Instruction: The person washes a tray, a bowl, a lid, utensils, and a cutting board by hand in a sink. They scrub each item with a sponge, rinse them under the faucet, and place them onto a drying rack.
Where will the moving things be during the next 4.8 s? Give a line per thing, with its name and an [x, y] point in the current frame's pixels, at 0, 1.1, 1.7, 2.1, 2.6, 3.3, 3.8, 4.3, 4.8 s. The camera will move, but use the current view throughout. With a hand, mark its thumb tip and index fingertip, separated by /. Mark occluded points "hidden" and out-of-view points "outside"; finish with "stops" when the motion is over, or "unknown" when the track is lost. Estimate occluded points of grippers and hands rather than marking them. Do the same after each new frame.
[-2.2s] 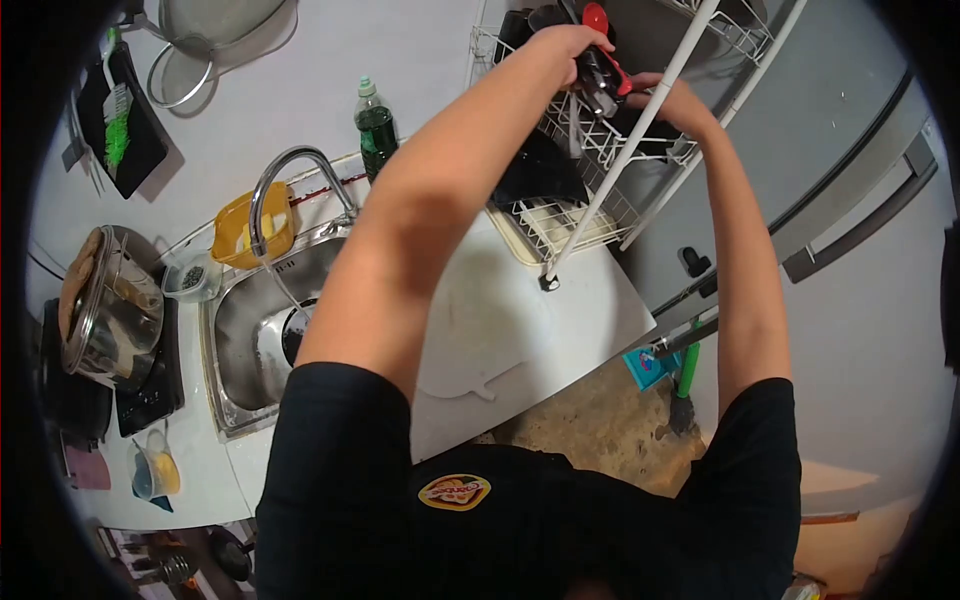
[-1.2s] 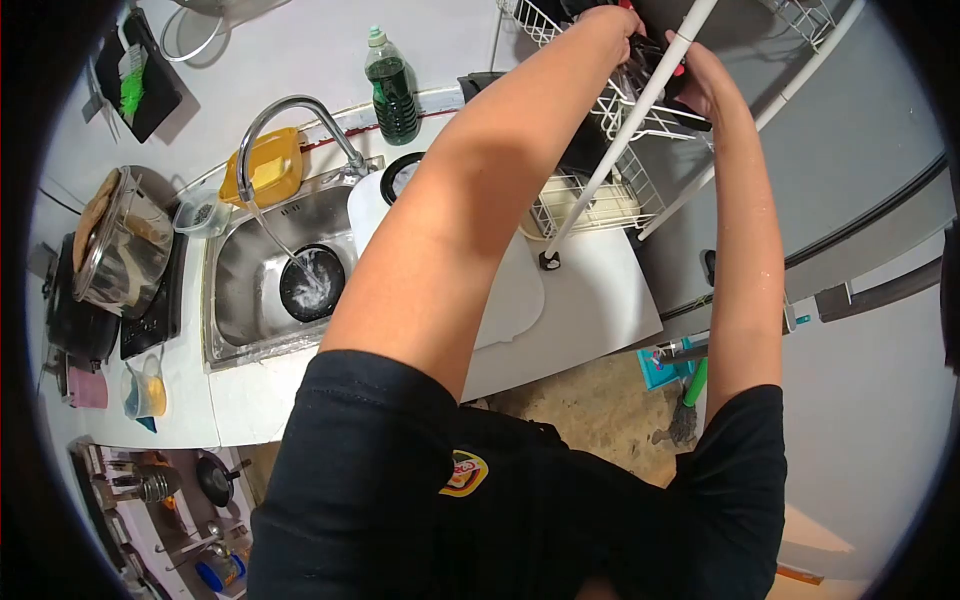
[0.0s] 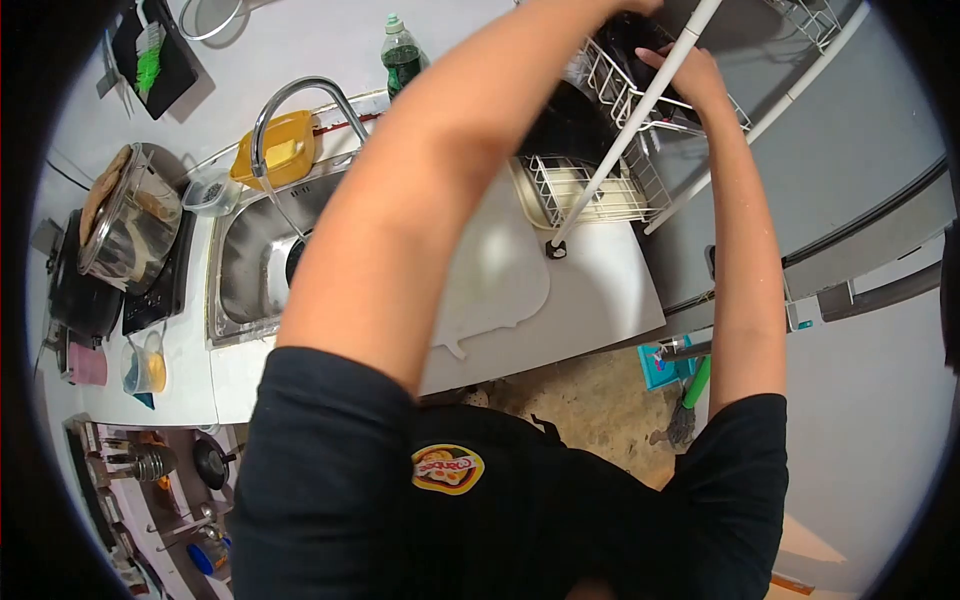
bunch of black and red utensils: [633, 42] [660, 73] [660, 73] [660, 73] [660, 73] [683, 78] [677, 93] [647, 64] [647, 64]
long metal utensil: hidden [632, 66] [633, 37] [686, 21] [782, 78] [719, 103] [692, 128] [692, 128] hidden
black tray: [567, 123] [567, 123] [567, 123] [567, 123] [567, 123] [567, 123] [567, 123] [567, 123] [549, 110]
left hand: [630, 13]/[609, 16] [424, 105]/[423, 103] outside outside [709, 53]/[731, 51] [655, 56]/[696, 52] [642, 81]/[694, 80] [516, 64]/[468, 48] [524, 104]/[500, 110]
right hand: [640, 52]/[662, 55] [670, 126]/[652, 121] [658, 122]/[643, 116] [715, 141]/[702, 146] [761, 64]/[761, 74] [706, 108]/[711, 102] [730, 118]/[730, 97] [693, 92]/[703, 72] [687, 103]/[707, 76]

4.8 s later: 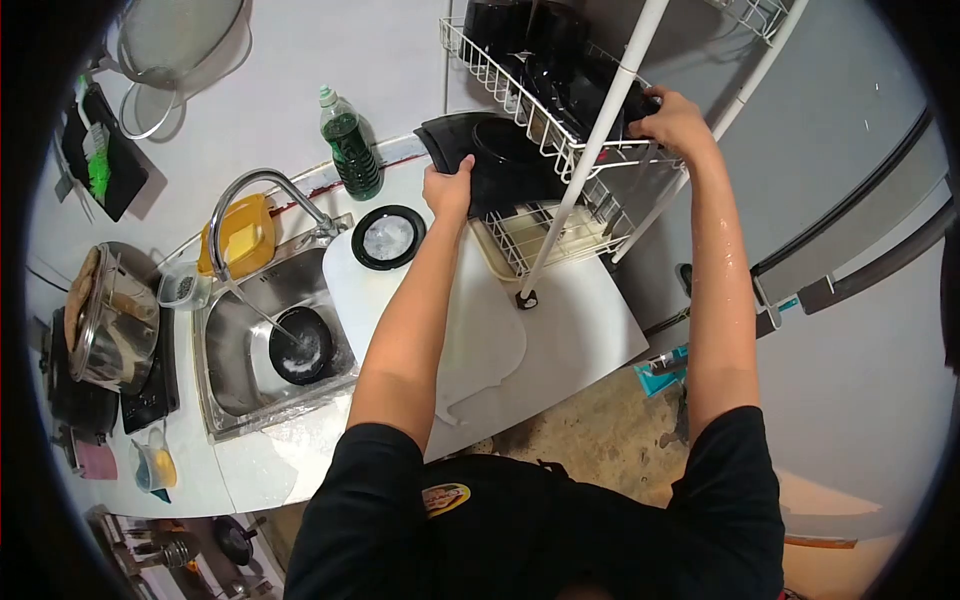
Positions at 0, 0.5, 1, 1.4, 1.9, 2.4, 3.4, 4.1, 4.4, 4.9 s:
black bowl: [302, 345] [302, 345] [302, 345] [298, 341] [269, 347] [257, 327] [267, 312] [256, 299] [282, 182] [565, 74]
left hand: [469, 158]/[447, 168] [477, 142]/[437, 153] [278, 289]/[285, 282] [336, 366]/[327, 344] [273, 340]/[281, 317] [293, 349]/[295, 323] [242, 316]/[254, 304] [282, 339]/[289, 329] [290, 334]/[298, 323] [288, 329]/[296, 321]
right hand: [633, 131]/[650, 94] [632, 126]/[649, 89] [642, 218]/[638, 210] [281, 301]/[282, 312] [271, 286]/[286, 299] [289, 304]/[281, 312] [286, 266]/[283, 271] [262, 316]/[259, 286] [271, 235]/[242, 178] [495, 62]/[555, 10]

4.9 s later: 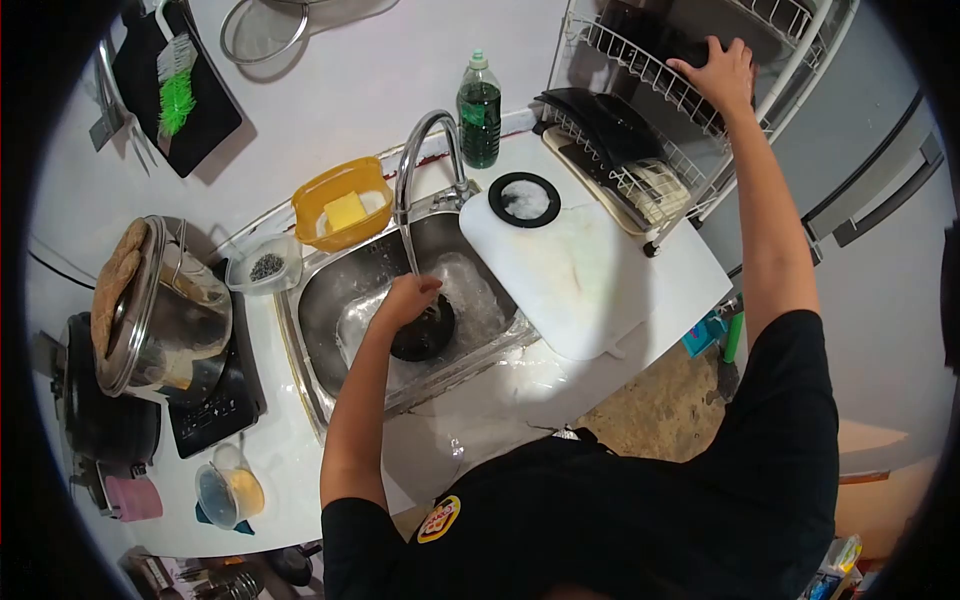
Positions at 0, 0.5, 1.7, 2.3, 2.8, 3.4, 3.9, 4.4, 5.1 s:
black bowl: [699, 78] [683, 56] [715, 91] [715, 91] [715, 91] hidden hidden hidden hidden
black bowl: [422, 327] [416, 320] [415, 280] [396, 285] [554, 131] [723, 74] [733, 104] [719, 89] [719, 89]
round black lid: [523, 199] [523, 199] [523, 199] [523, 199] [523, 199] [523, 199] [523, 199] [523, 200] [407, 311]
left hand: [435, 292]/[439, 284] [440, 313]/[424, 307] [433, 304]/[435, 278] [348, 276]/[361, 262] [438, 293]/[448, 294] [430, 307]/[436, 298] [441, 286]/[446, 281] [422, 288]/[432, 279] [427, 297]/[415, 265]
right hand: [674, 64]/[710, 38] [682, 56]/[688, 39] [431, 254]/[423, 264] [405, 229]/[405, 240] [612, 85]/[599, 104] [752, 77]/[742, 71] [694, 60]/[692, 64] [546, 206]/[561, 200] [436, 283]/[426, 276]

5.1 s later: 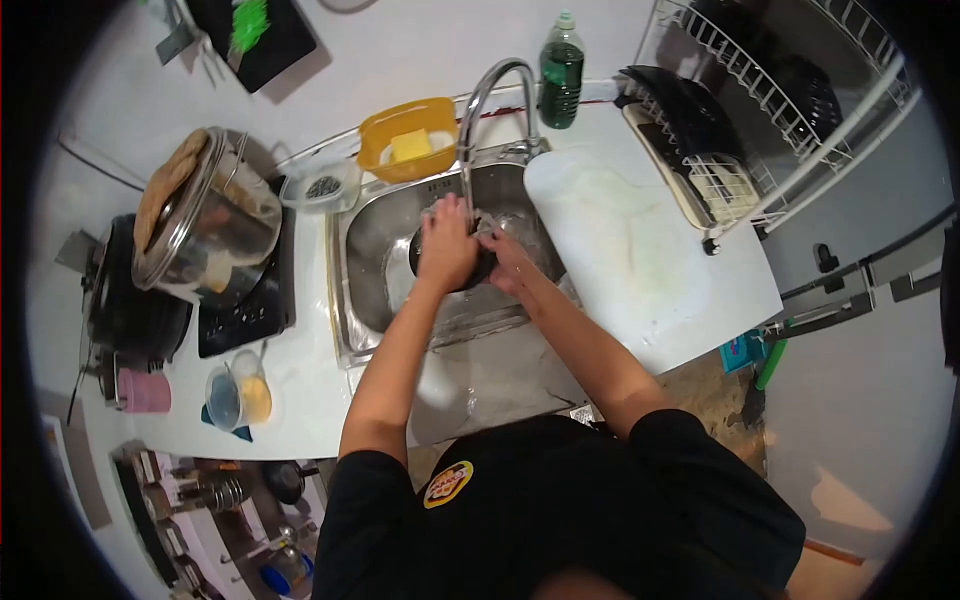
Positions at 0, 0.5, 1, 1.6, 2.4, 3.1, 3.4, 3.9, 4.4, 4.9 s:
round black lid: [454, 252] [477, 226] [473, 224] [480, 232] [687, 38] hidden hidden hidden hidden hidden
white cutting board: [627, 252] [627, 252] [627, 252] [627, 252] [627, 252] [627, 252] [620, 250] [590, 294] [546, 257] [471, 278]
left hand: [477, 241]/[470, 208] [486, 252]/[492, 223] [458, 221]/[465, 204] [453, 219]/[465, 209] [505, 213]/[516, 211] [521, 196]/[520, 194] [539, 205]/[540, 202] [495, 288]/[498, 281] [509, 190]/[519, 185] [479, 188]/[459, 175]
right hand: [489, 230]/[480, 221] [508, 200]/[489, 201] [464, 211]/[468, 185] [473, 201]/[477, 175] [727, 35]/[738, 53] [702, 174]/[714, 157] [681, 332]/[687, 324] [662, 362]/[660, 365] [604, 295]/[618, 256] [542, 302]/[543, 261]

